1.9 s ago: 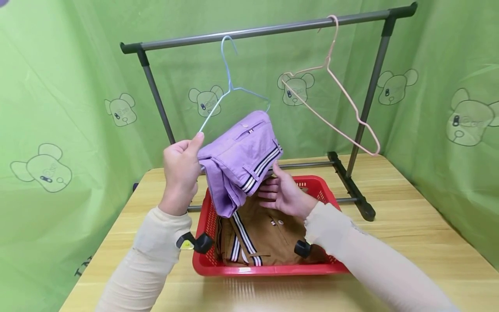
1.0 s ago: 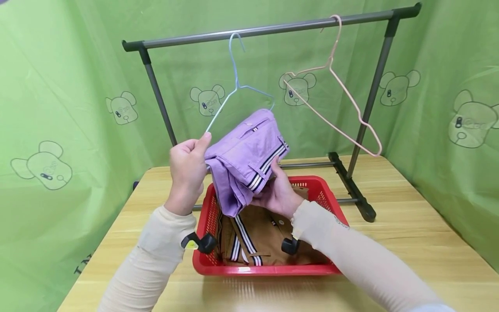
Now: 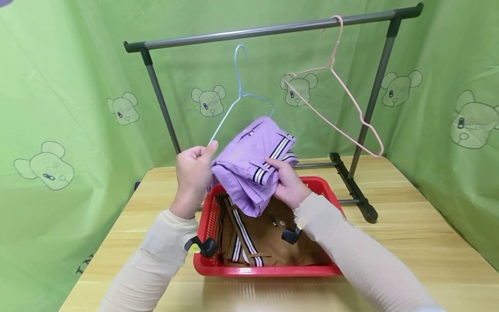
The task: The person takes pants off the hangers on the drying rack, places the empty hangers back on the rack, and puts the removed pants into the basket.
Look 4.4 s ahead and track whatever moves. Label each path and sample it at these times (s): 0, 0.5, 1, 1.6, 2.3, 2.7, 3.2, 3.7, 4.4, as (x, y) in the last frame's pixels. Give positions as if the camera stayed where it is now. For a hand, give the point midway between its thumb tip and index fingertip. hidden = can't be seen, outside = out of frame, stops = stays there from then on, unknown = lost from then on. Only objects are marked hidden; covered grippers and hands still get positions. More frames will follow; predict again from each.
purple pants with striped waistband: (253, 164) (254, 165) (253, 166) (254, 162) (256, 160) (257, 158) (258, 155) stops
right hand: (276, 157) (278, 154) (277, 153) (279, 148) (281, 145) (282, 144) (282, 141) (283, 139) (286, 137)

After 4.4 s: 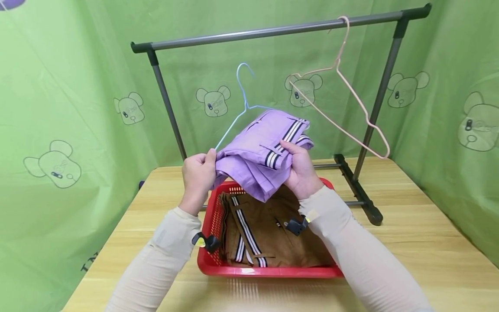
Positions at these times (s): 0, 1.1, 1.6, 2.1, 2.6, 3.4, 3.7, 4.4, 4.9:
purple pants with striped waistband: (264, 153) (267, 151) (268, 151) (273, 145) (272, 152) (267, 163) (263, 168) (259, 178) (257, 181)
light blue wire hanger: (244, 117) (242, 118) (239, 118) (235, 124) (232, 126) (229, 124) (228, 122) (227, 119) (224, 114)
left hand: (228, 160) (227, 161) (225, 159) (223, 162) (218, 163) (216, 161) (213, 160) (213, 156) (210, 152)
right hand: (291, 137) (298, 133) (299, 133) (303, 130) (305, 132) (299, 141) (295, 145) (288, 154) (286, 158)

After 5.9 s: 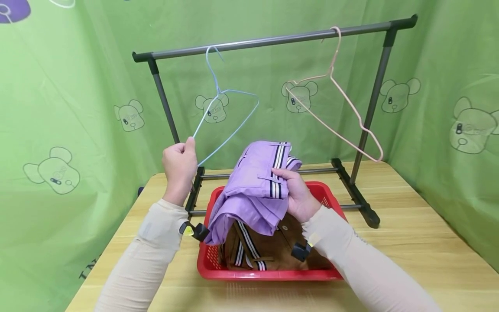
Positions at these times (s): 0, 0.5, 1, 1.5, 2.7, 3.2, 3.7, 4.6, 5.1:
purple pants with striped waistband: (253, 189) (251, 192) (248, 194) (245, 199) (252, 210) (256, 214) (257, 215) (263, 218) (265, 218)
light blue wire hanger: (221, 107) (219, 101) (217, 97) (218, 97) (215, 105) stops
left hand: (206, 148) (203, 143) (203, 139) (206, 134) (209, 136) (205, 134) (195, 141) (228, 187) (230, 196)
right hand: (282, 167) (279, 170) (275, 171) (271, 176) (275, 189) (280, 193) (283, 197) (291, 198) (293, 193)

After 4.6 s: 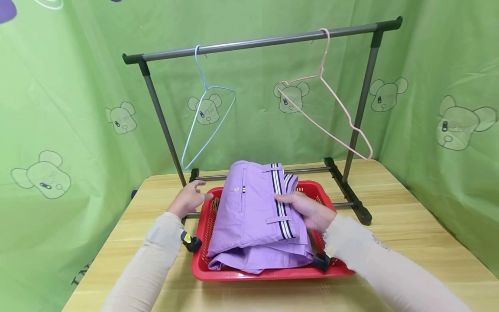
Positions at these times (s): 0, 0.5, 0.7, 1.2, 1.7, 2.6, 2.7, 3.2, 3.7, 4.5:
left hand: (222, 188) (224, 197) (223, 202) stops
right hand: (284, 197) (286, 193) (287, 191) (290, 193) (294, 194) (290, 208) (290, 209) (290, 216) (292, 216) (299, 199)

